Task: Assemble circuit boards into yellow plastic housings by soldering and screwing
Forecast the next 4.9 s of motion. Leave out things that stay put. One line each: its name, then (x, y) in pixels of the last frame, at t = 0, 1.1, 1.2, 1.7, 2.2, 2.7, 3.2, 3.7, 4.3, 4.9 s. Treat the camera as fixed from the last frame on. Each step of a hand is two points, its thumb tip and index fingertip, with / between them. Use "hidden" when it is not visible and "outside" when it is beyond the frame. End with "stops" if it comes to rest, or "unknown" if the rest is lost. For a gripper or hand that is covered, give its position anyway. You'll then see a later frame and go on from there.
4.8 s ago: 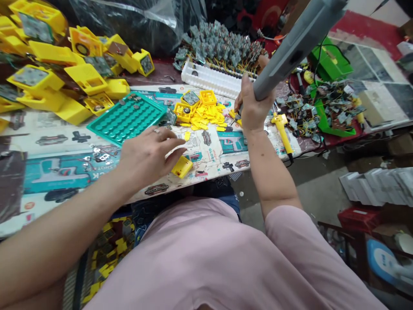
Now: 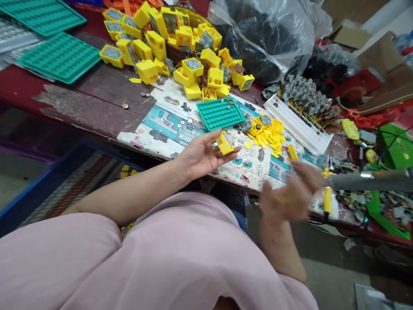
yellow plastic housing: (224, 144) (195, 141) (198, 141) (196, 137) (172, 145) hidden hidden hidden hidden hidden
yellow plastic housing: (147, 71) (147, 71) (147, 71) (147, 71) (147, 71) (147, 72) (180, 67) (231, 138) (245, 156) (247, 163)
left hand: (221, 129)/(227, 133) (202, 137)/(196, 131) (195, 130)/(192, 128) (195, 129)/(191, 130) (167, 145)/(172, 128) (150, 85)/(141, 57) (166, 49)/(179, 55) (239, 130)/(238, 139) (233, 167)/(250, 135) (238, 156)/(236, 146)
right hand: (246, 177)/(260, 157) (202, 148)/(201, 136) (202, 146)/(205, 130) (202, 141)/(199, 133) (191, 158)/(194, 135) (196, 159)/(191, 146) (210, 152)/(208, 141) (238, 151)/(240, 138) (243, 162)/(246, 142) (248, 171)/(246, 147)

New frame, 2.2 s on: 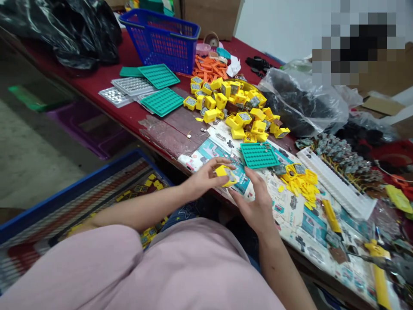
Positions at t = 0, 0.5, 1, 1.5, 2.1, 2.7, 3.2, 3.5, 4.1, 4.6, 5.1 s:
yellow plastic housing: (210, 115) (210, 116) (241, 120) (272, 180) (283, 200) (285, 208) (282, 207) (281, 206) stops
small grey and brown circuit board: hidden hidden hidden hidden hidden (270, 192) (274, 187) (271, 188) (267, 188) (264, 188) (259, 187)
left hand: (229, 177)/(229, 163) (213, 126)/(212, 109) (242, 114)/(248, 117) (288, 178)/(281, 184) (272, 209)/(296, 184) (281, 200)/(275, 188) (284, 197)/(275, 182) (278, 190)/(272, 181) (268, 187)/(264, 174) (264, 187)/(259, 174) (262, 186)/(255, 177)
right hand: (234, 190)/(243, 171) (237, 191)/(236, 179) (251, 188)/(251, 178) (279, 195)/(281, 182) (285, 207)/(285, 187) (289, 217)/(284, 191) (286, 216)/(280, 193) (287, 214)/(280, 193) (286, 212)/(280, 193) (284, 210)/(282, 193) (287, 210)/(285, 196)

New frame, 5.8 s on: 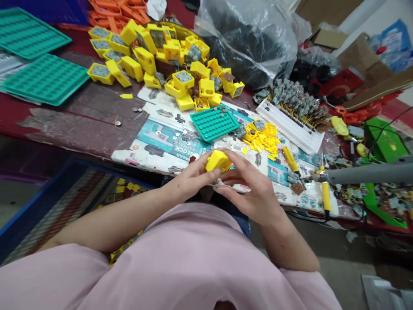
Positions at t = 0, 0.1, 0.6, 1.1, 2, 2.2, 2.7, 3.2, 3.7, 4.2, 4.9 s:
yellow plastic housing: (218, 162) (213, 160) (192, 140) (191, 137) (184, 133) (182, 133) (194, 136) (192, 134) (193, 135) (203, 137) (208, 142)
small grey and brown circuit board: (222, 175) (223, 177) (200, 158) hidden hidden hidden hidden hidden hidden hidden hidden
left hand: (222, 168)/(229, 155) (213, 156)/(220, 155) (184, 133)/(198, 133) (185, 133)/(195, 126) (186, 133)/(187, 121) (187, 134)/(186, 121) (201, 141)/(198, 125) (199, 135)/(195, 123) (199, 136)/(196, 124) (211, 145)/(207, 129) (218, 146)/(211, 133)
right hand: (218, 192)/(224, 153) (229, 168)/(227, 142) (223, 116)/(220, 115) (210, 125)/(212, 123) (218, 108)/(216, 107) (218, 111)/(217, 112) (205, 134)/(200, 137) (226, 108)/(225, 111) (217, 115)/(216, 119) (215, 140)/(210, 140) (217, 139)/(217, 142)

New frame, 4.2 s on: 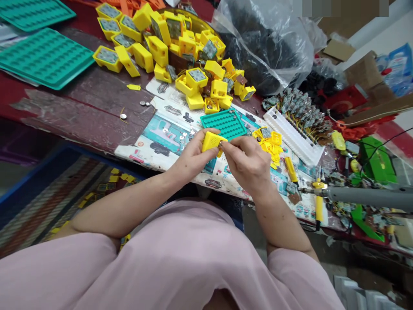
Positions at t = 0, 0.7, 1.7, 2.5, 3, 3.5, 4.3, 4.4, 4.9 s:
yellow plastic housing: (214, 143) (219, 149) (221, 152) (224, 153) (223, 152) (223, 157) (210, 142) (212, 145) (223, 159)
small grey and brown circuit board: hidden hidden hidden hidden hidden hidden (227, 166) (228, 168) (246, 169)
left hand: (222, 152)/(218, 135) (230, 154)/(222, 139) (230, 157)/(224, 142) (235, 154)/(227, 141) (232, 155)/(227, 142) (237, 160)/(225, 146) (212, 135)/(216, 129) (214, 137)/(218, 133) (228, 153)/(228, 149)
right hand: (226, 148)/(221, 146) (228, 147)/(227, 149) (233, 155)/(228, 151) (238, 158)/(235, 157) (235, 160)/(230, 152) (229, 160)/(233, 138) (219, 185)/(228, 155) (222, 180)/(227, 162) (253, 164)/(243, 155)

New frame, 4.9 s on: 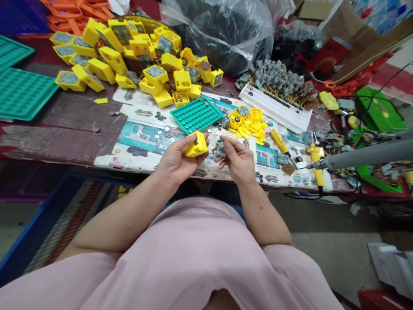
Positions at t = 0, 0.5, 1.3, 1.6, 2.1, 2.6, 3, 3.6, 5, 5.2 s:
yellow plastic housing: (196, 145) (194, 144) (202, 148) (212, 155) (228, 156) (228, 158) (212, 164) (208, 159) (219, 149) (220, 150)
small grey and brown circuit board: (221, 149) (222, 150) (227, 155) (236, 154) (245, 158) (238, 168) (225, 172) (210, 177) hidden (205, 166)
small yellow battery cover: hidden hidden hidden hidden (233, 139) (233, 139) (232, 140) (234, 154) hidden hidden
left hand: (199, 137)/(199, 133) (196, 137)/(198, 133) (206, 140)/(205, 137) (212, 146)/(216, 144) (230, 147)/(237, 143) (229, 149)/(238, 146) (226, 173)/(223, 154) (209, 166)/(215, 144) (215, 155)/(216, 126) (219, 142)/(230, 138)
right hand: (222, 141)/(218, 136) (233, 140)/(217, 142) (225, 149)/(226, 147) (235, 149)/(237, 148) (245, 161)/(242, 156) (237, 174)/(237, 166) (233, 144)/(231, 141) (237, 156)/(233, 153) (237, 155)/(230, 138) (228, 165)/(232, 138)

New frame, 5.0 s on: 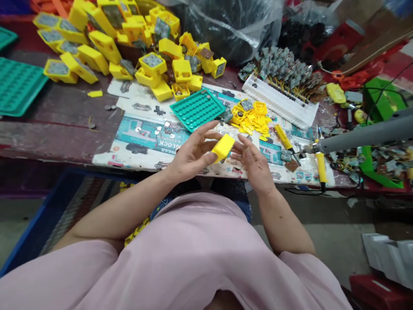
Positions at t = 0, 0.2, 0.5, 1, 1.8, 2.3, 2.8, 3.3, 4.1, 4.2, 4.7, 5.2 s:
yellow plastic housing: (223, 147) (223, 148) (230, 155) (223, 160) (226, 162) (226, 161) (221, 158) (224, 159) (227, 162) (227, 162) (224, 160) (225, 159)
left hand: (219, 154)/(219, 123) (223, 140)/(233, 134) (223, 146)/(232, 148) (214, 143)/(218, 136) (217, 158)/(217, 161) (220, 156)/(220, 159) (234, 144)/(224, 145) (220, 157)/(217, 157) (222, 157)/(218, 161) (223, 157)/(219, 160) (221, 152)/(223, 147) (222, 164)/(235, 140)
right hand: (241, 153)/(233, 135) (232, 164)/(237, 136) (231, 166)/(235, 145) (228, 169)/(232, 147) (220, 167)/(229, 134) (219, 163)/(225, 136) (222, 165)/(223, 142) (223, 167)/(223, 144) (223, 164)/(226, 138) (223, 164)/(227, 137) (227, 167)/(227, 143) (231, 162)/(226, 140)

